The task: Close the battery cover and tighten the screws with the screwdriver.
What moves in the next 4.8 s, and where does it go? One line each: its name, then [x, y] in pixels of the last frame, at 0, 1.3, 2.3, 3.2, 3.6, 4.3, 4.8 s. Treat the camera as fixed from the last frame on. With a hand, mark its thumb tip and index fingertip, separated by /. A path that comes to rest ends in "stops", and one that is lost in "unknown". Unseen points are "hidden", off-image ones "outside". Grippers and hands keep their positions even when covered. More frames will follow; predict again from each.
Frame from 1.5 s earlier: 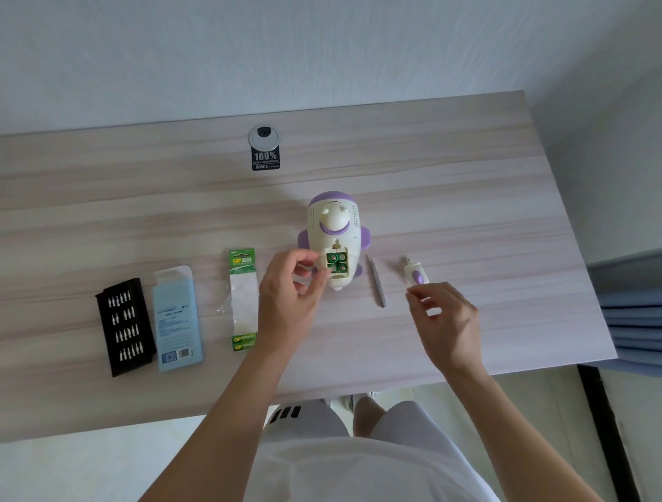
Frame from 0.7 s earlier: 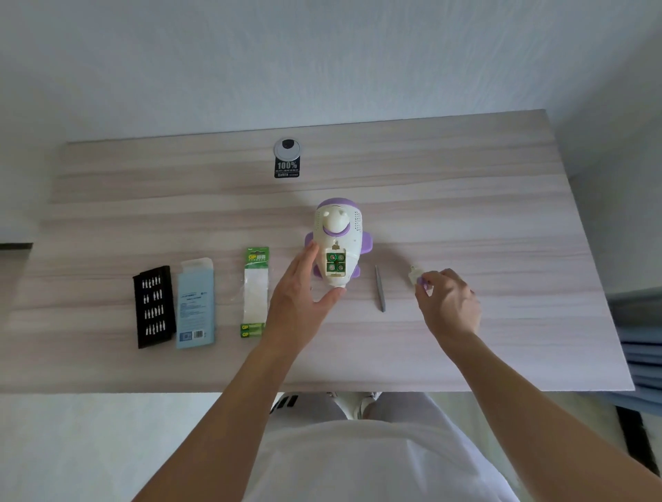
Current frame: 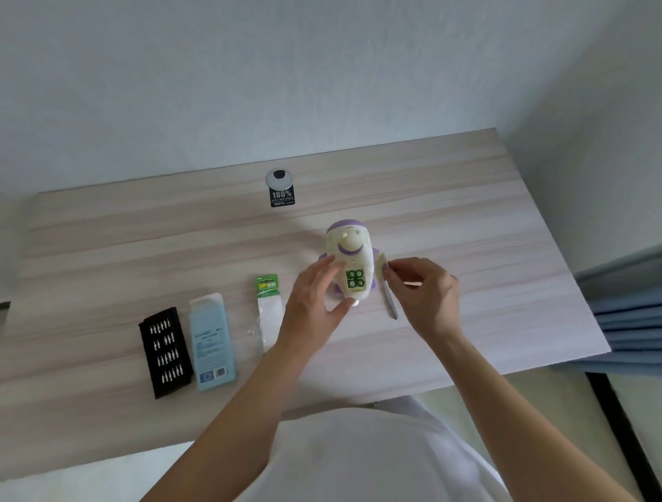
white battery cover with purple fin: [382, 267] [357, 276] stops
left hand: [351, 303]/[341, 266] [352, 293]/[350, 261] [350, 285]/[349, 260] [348, 267]/[328, 234] [354, 268]/[338, 228] [353, 264]/[347, 225] [350, 263]/[344, 229]
right hand: [390, 272]/[390, 271] [359, 285]/[360, 282] [358, 282]/[360, 290] [359, 283]/[359, 292] [350, 281]/[354, 284] [360, 279]/[362, 284] [356, 283]/[359, 287]

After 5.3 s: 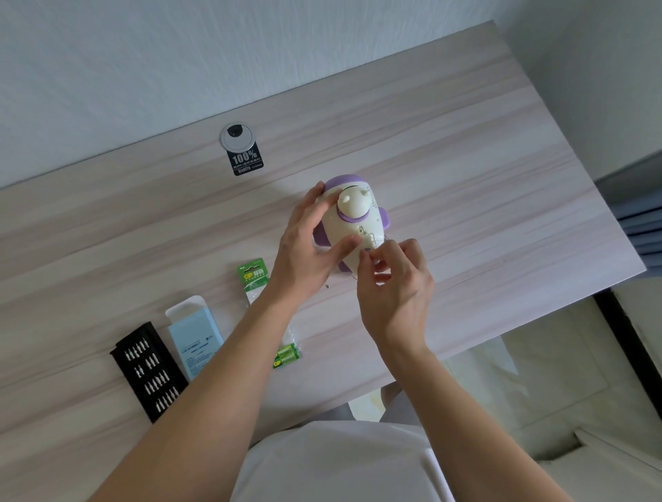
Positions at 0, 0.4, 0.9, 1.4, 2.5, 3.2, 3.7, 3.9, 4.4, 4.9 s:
white battery cover with purple fin: [370, 247] [369, 248] [368, 246] [359, 248] [384, 249] [382, 285] [379, 292] [378, 296] [370, 295] [373, 288]
left hand: [360, 236]/[340, 188] [360, 236]/[341, 187] [362, 237]/[343, 187] [353, 235]/[338, 186] [342, 223]/[334, 191] [381, 297]/[384, 268] [375, 292]/[382, 280] [374, 295]/[380, 286] [366, 295]/[361, 293] [365, 285]/[361, 287]
right hand: [368, 256]/[372, 266] [367, 255]/[372, 265] [363, 253]/[371, 269] [360, 254]/[375, 269] [379, 258]/[390, 279] [386, 296]/[383, 311] [377, 304]/[397, 330] [378, 306]/[398, 332] [375, 303]/[394, 329] [368, 302]/[385, 274]

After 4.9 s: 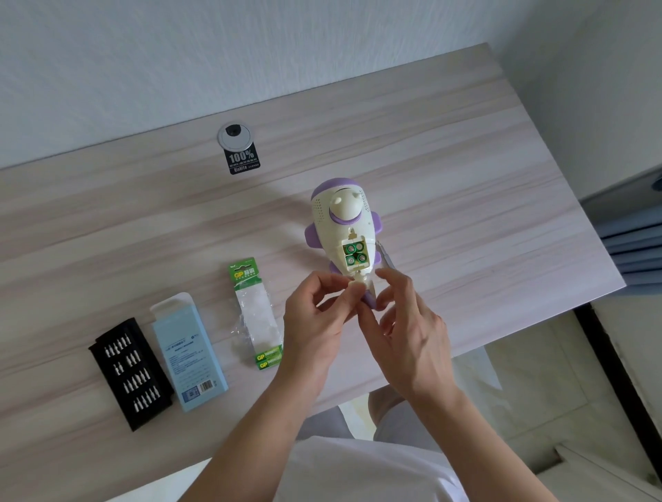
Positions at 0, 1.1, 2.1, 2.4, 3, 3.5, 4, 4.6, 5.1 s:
white battery cover with purple fin: [365, 289] [369, 252] [375, 247] [377, 247] [381, 248] [375, 251] [365, 253] [362, 253] [366, 249]
left hand: [357, 285]/[353, 287] [315, 258]/[323, 245] [343, 255]/[346, 243] [345, 254]/[341, 246] [345, 249]/[340, 245] [346, 253]/[335, 246] [352, 279]/[343, 225] [350, 269]/[341, 227] [352, 267]/[342, 226]
right hand: [360, 303]/[377, 275] [373, 261]/[376, 229] [381, 254]/[381, 236] [385, 253]/[385, 237] [388, 254]/[388, 238] [381, 258]/[384, 242] [372, 257]/[371, 232] [369, 257]/[366, 241] [368, 254]/[365, 239]

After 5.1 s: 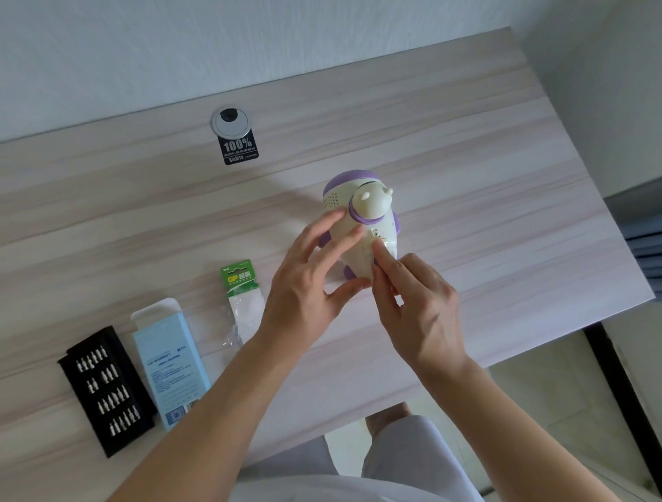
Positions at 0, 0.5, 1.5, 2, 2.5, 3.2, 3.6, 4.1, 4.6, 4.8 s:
white battery cover with purple fin: [383, 256] [375, 264] [368, 261] [378, 252] stops
silver screwdriver: hidden hidden hidden hidden [440, 273] [440, 273] [416, 272] [410, 268] [413, 267] [418, 269]
left hand: [367, 276]/[356, 228] [351, 261]/[347, 229] [354, 237]/[323, 202] [360, 234]/[325, 199] [370, 229]/[331, 194] [316, 317]/[308, 306] [329, 303]/[321, 300] [321, 294]/[316, 301] [312, 299]/[311, 302] [313, 300]/[308, 295]
right hand: [386, 263]/[382, 244] [393, 255]/[398, 234] [376, 237]/[390, 194] [383, 226]/[386, 184] [383, 223]/[385, 181] [421, 265]/[417, 250] [398, 281]/[411, 272] [399, 273]/[414, 275] [409, 268]/[418, 277] [412, 273]/[421, 280]

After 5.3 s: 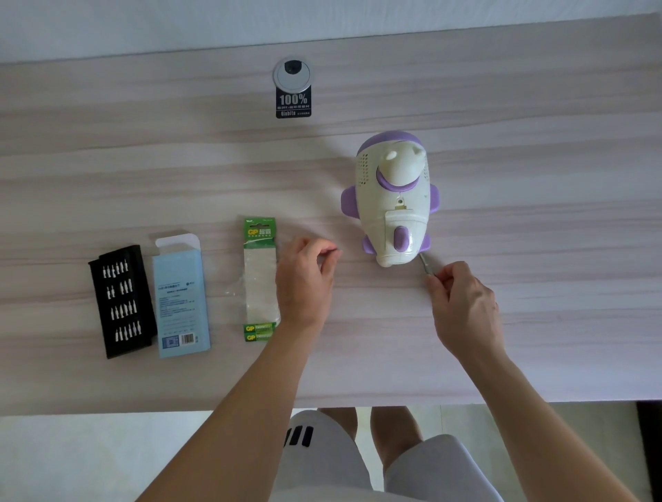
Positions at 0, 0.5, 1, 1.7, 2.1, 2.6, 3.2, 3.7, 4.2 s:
silver screwdriver: [428, 269] [428, 268] [544, 277] hidden [601, 185] [496, 175] [469, 173] [482, 161] [473, 160]
left hand: [334, 254]/[331, 253] [329, 247]/[324, 252] [318, 222]/[330, 216] [371, 245]/[384, 238] [378, 211]/[383, 201] [386, 205]/[400, 202] [390, 197]/[399, 188] [390, 198]/[403, 185] [383, 205]/[388, 192]
right hand: [433, 276]/[441, 287] [435, 277]/[441, 286] [494, 258]/[473, 248] [487, 276]/[458, 276] [498, 214]/[480, 210] [458, 179]/[443, 177] [440, 180]/[427, 178] [439, 181]/[427, 179] [435, 181]/[421, 178]

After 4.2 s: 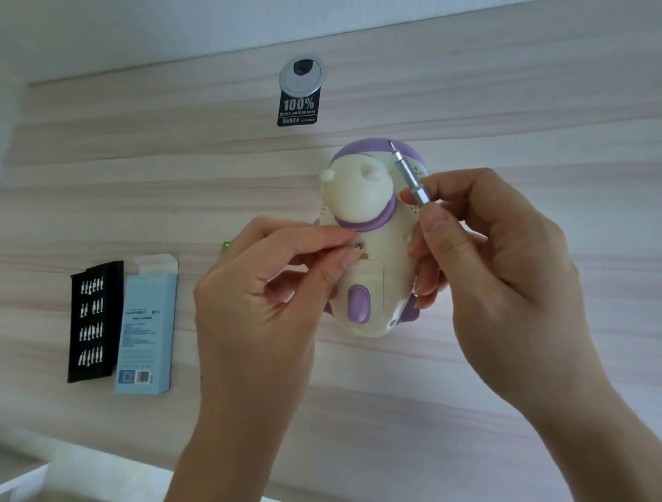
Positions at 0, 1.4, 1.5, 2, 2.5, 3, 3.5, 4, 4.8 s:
white and purple toy airplane: [370, 237] [362, 238] [362, 238] [364, 238] [364, 238] [356, 240] [346, 240] [360, 238] [375, 235]
white battery cover with purple fin: [360, 298] [352, 298] [356, 298] [351, 297] [352, 299] [336, 301] [323, 301] [349, 298] [371, 292]
silver screwdriver: [422, 198] [407, 201] [408, 201] [410, 201] [411, 200] [396, 204] [381, 206] [412, 199] [438, 200]
left hand: [347, 251]/[348, 232] [327, 279]/[338, 242] [325, 273]/[338, 240] [340, 247]/[347, 235] [329, 240]/[343, 248] [312, 243]/[323, 246] [297, 248]/[309, 248] [321, 273]/[327, 239] [355, 278]/[364, 237]
right hand: [435, 217]/[410, 212] [421, 219]/[396, 215] [423, 218]/[398, 215] [425, 218]/[400, 213] [425, 218]/[400, 213] [413, 221]/[381, 218] [397, 221]/[366, 220] [423, 213]/[396, 212] [447, 218]/[423, 213]

